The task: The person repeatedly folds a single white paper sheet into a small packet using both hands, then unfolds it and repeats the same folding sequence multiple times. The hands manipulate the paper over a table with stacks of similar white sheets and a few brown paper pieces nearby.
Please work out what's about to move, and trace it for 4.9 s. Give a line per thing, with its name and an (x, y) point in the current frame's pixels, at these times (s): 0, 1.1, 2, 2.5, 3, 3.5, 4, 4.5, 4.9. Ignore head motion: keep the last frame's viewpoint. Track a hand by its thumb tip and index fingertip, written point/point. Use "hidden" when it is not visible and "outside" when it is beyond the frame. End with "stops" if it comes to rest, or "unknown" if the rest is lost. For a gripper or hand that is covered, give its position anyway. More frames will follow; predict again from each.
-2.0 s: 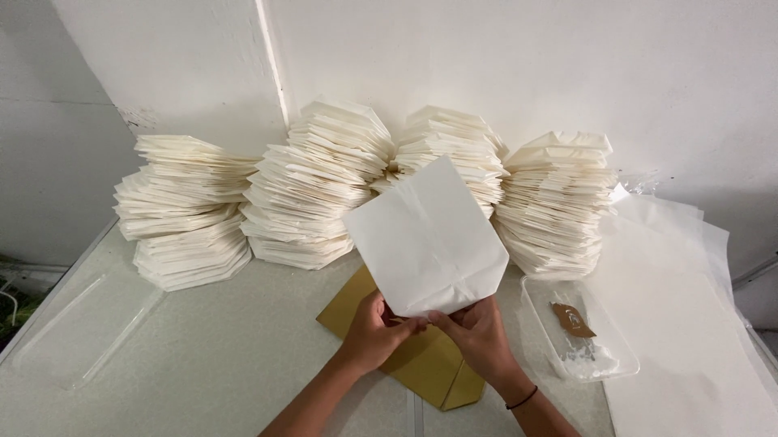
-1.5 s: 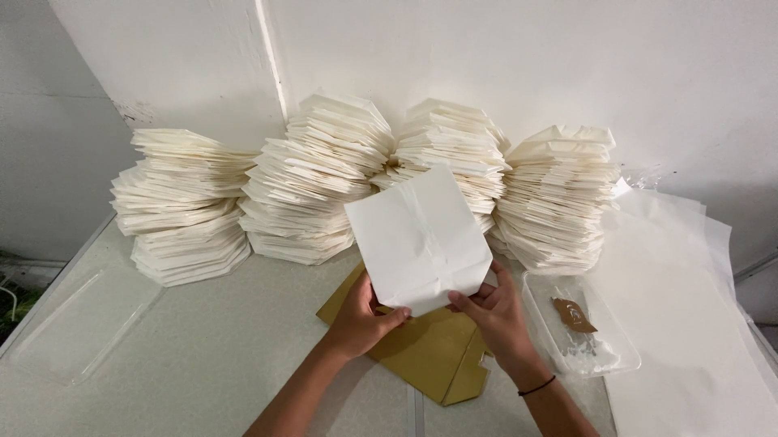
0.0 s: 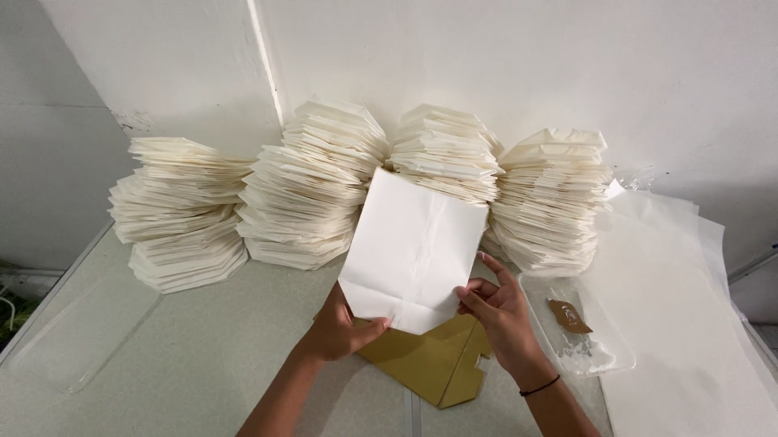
white folded paper packet: (412, 252) (429, 261) (405, 258) (421, 266) (427, 268) (447, 258) (423, 228) (416, 236) (419, 223)
left hand: (390, 321)/(385, 277) (413, 337)/(408, 326) (404, 320)/(406, 309) (406, 336)/(400, 356) (409, 340)/(410, 339) (392, 289)/(390, 288) (377, 276)/(376, 270) (410, 300)/(407, 288) (403, 289)/(398, 300)
right hand: (462, 291)/(479, 253) (510, 268)/(530, 249) (448, 296)/(472, 261) (497, 270)/(518, 250) (516, 266)/(537, 252) (539, 260)/(575, 251) (538, 259)/(559, 252) (425, 309)/(445, 286) (449, 296)/(469, 268)

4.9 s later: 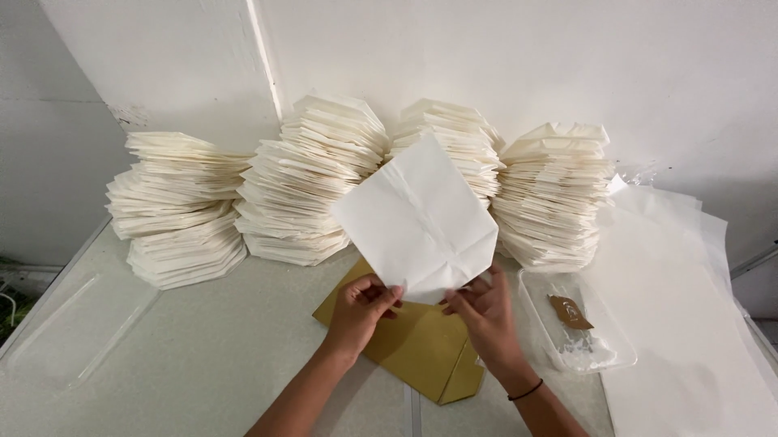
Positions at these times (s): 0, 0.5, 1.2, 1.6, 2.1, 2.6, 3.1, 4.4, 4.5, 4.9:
white folded paper packet: (419, 221) (420, 236) (407, 244) (422, 234) (407, 233) (412, 237) (403, 239) (435, 257) (444, 249) (424, 232)
left hand: (403, 287)/(397, 298) (396, 287)/(391, 293) (326, 257)/(328, 259) (325, 251)/(339, 252) (412, 305)/(400, 289) (407, 308)/(388, 262) (393, 303)/(376, 254) (407, 338)/(395, 264) (412, 326)/(398, 282) (404, 302)/(393, 286)
right hand: (449, 295)/(470, 266) (431, 303)/(455, 266) (424, 310)/(449, 263) (434, 305)/(463, 263) (435, 302)/(455, 271) (447, 295)/(470, 265) (452, 292)/(471, 259) (481, 276)/(497, 254) (488, 273)/(504, 251) (427, 315)/(435, 279)

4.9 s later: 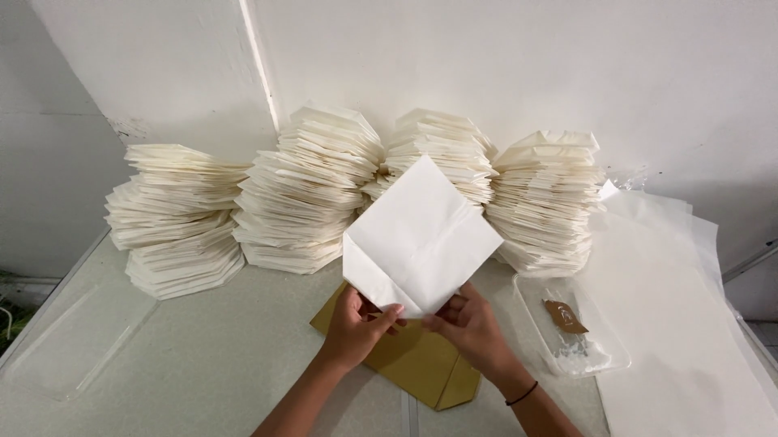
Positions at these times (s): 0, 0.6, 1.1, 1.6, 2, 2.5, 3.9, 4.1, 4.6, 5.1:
white folded paper packet: (419, 238) (414, 250) (418, 250) (409, 247) (424, 295) (433, 289) (401, 272) (417, 279) (439, 294) (437, 293)
left hand: (401, 307)/(390, 292) (408, 321)/(403, 310) (405, 325)/(400, 323) (389, 306)/(388, 295) (374, 307)/(396, 285) (403, 315)/(400, 310) (359, 281)/(363, 281) (387, 303)/(386, 300) (406, 326)/(417, 323) (405, 322)/(411, 325)
right hand: (423, 320)/(431, 284) (472, 283)/(488, 260) (504, 270)/(520, 251) (483, 279)/(535, 252) (445, 311)/(465, 309) (429, 312)/(429, 304) (468, 287)/(468, 282) (479, 284)/(495, 271) (415, 329)/(441, 293) (423, 329)/(433, 306)

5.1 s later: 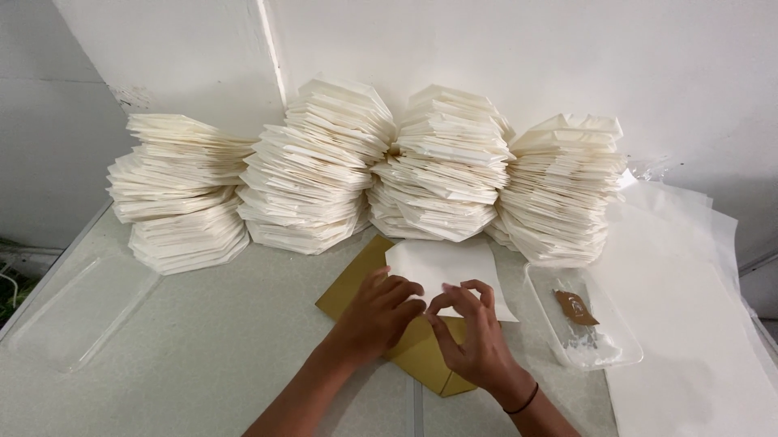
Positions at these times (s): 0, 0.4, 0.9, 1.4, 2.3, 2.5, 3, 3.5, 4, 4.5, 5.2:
white folded paper packet: (446, 278) (437, 255) (412, 222) (404, 217) (428, 224) (413, 223) (414, 228) (426, 238) (440, 244) (415, 211) (445, 214)
left hand: (413, 306)/(419, 310) (388, 272)/(389, 273) (349, 250)/(348, 248) (337, 240)/(338, 245) (417, 293)/(406, 273) (405, 286)/(383, 257) (414, 299)/(386, 256) (420, 315)/(408, 288) (424, 327)/(417, 334) (413, 295)/(410, 296) (393, 271)/(392, 275)
right hand: (431, 314)/(443, 292) (430, 317)/(448, 301) (413, 338)/(403, 310) (451, 290)/(471, 254) (444, 293)/(455, 259) (450, 286)/(462, 255) (433, 303)/(452, 262) (472, 277)/(484, 254) (526, 257)/(542, 245) (510, 259)/(504, 249) (459, 283)/(480, 251)

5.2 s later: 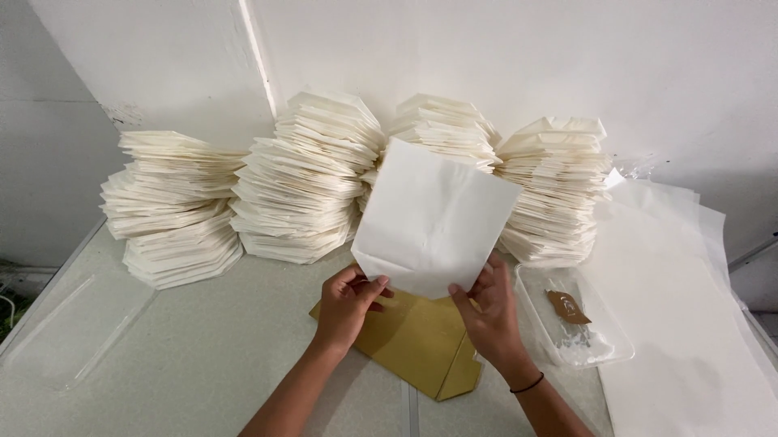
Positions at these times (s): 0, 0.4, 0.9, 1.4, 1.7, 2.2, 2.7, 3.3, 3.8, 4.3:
white folded paper packet: (434, 220) (437, 233) (437, 239) (437, 242) (416, 251) (389, 260) (383, 264) (429, 236) (413, 236) (401, 234)
left hand: (386, 277)/(384, 281) (411, 300)/(396, 306) (391, 280)/(386, 287) (383, 278)/(387, 280) (356, 264)/(358, 264) (315, 253)/(315, 259) (292, 247)/(298, 247) (407, 299)/(403, 273) (409, 304)/(385, 260) (390, 298)/(371, 248)
right hand: (451, 287)/(470, 254) (420, 304)/(422, 286) (429, 301)/(439, 277) (415, 310)/(424, 293) (403, 324)/(406, 297) (394, 342)/(395, 319) (399, 344)/(400, 328) (417, 308)/(425, 304) (426, 302)/(440, 286) (457, 283)/(471, 256)

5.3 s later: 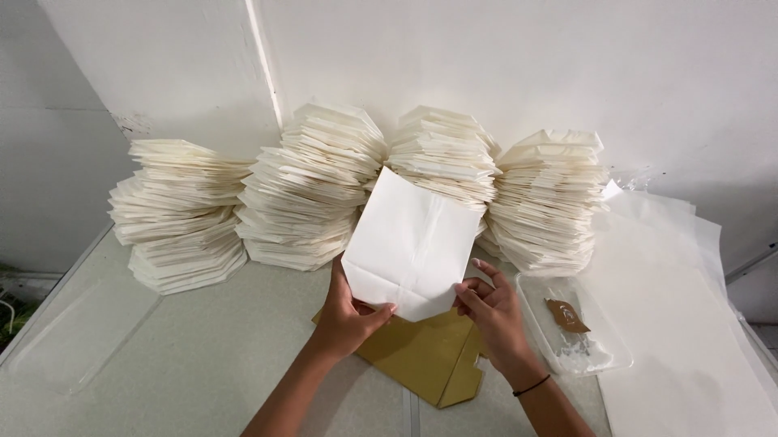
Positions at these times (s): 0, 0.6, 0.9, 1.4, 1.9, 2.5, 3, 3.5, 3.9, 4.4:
white folded paper packet: (411, 245) (411, 255) (430, 272) (394, 245) (411, 244) (420, 242) (428, 241) (400, 256) (399, 254) (409, 246)
left hand: (393, 306)/(363, 251) (417, 322)/(410, 300) (427, 346)/(427, 322) (411, 313)/(406, 313) (381, 285)/(377, 267) (412, 309)/(399, 291) (389, 291)/(379, 276) (352, 263)/(360, 271) (332, 258)/(342, 271) (285, 258)/(298, 252)
right hand: (462, 287)/(472, 262) (467, 285)/(483, 261) (508, 270)/(525, 251) (487, 282)/(488, 257) (447, 303)/(477, 261) (424, 310)/(444, 280) (431, 309)/(455, 276) (422, 317)/(443, 278) (416, 322)/(445, 268) (445, 305)/(463, 272)

